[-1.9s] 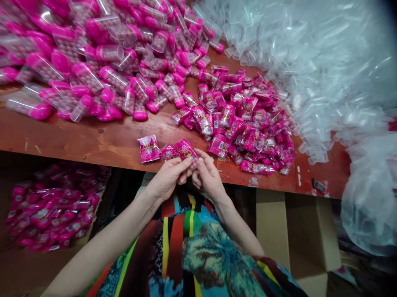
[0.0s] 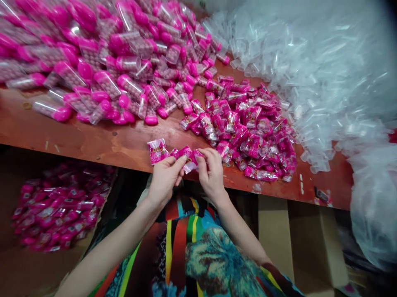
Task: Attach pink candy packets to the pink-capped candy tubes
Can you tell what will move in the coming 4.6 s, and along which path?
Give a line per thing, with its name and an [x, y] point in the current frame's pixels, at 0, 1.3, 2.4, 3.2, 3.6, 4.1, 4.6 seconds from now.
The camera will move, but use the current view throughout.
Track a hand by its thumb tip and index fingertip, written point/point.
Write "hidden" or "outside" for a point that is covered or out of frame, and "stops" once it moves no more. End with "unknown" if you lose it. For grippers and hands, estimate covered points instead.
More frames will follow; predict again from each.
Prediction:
pink candy packet: [188, 158] [157, 120] [182, 136] [186, 140] [192, 148] [196, 148] [189, 110]
small pink-capped candy tube: hidden hidden [193, 144] [198, 154] [195, 151] [197, 150] [189, 110]
left hand: [189, 158]/[184, 170] [155, 119]/[149, 127] [181, 135]/[180, 144] [195, 144]/[190, 157] [203, 157]/[197, 170] [206, 159]/[201, 171] [190, 162]/[191, 167]
right hand: [199, 159]/[197, 151] [184, 110]/[183, 107] [197, 149]/[196, 137] [195, 161]/[199, 144] [201, 159]/[198, 144] [204, 154]/[197, 147] [199, 166]/[198, 157]

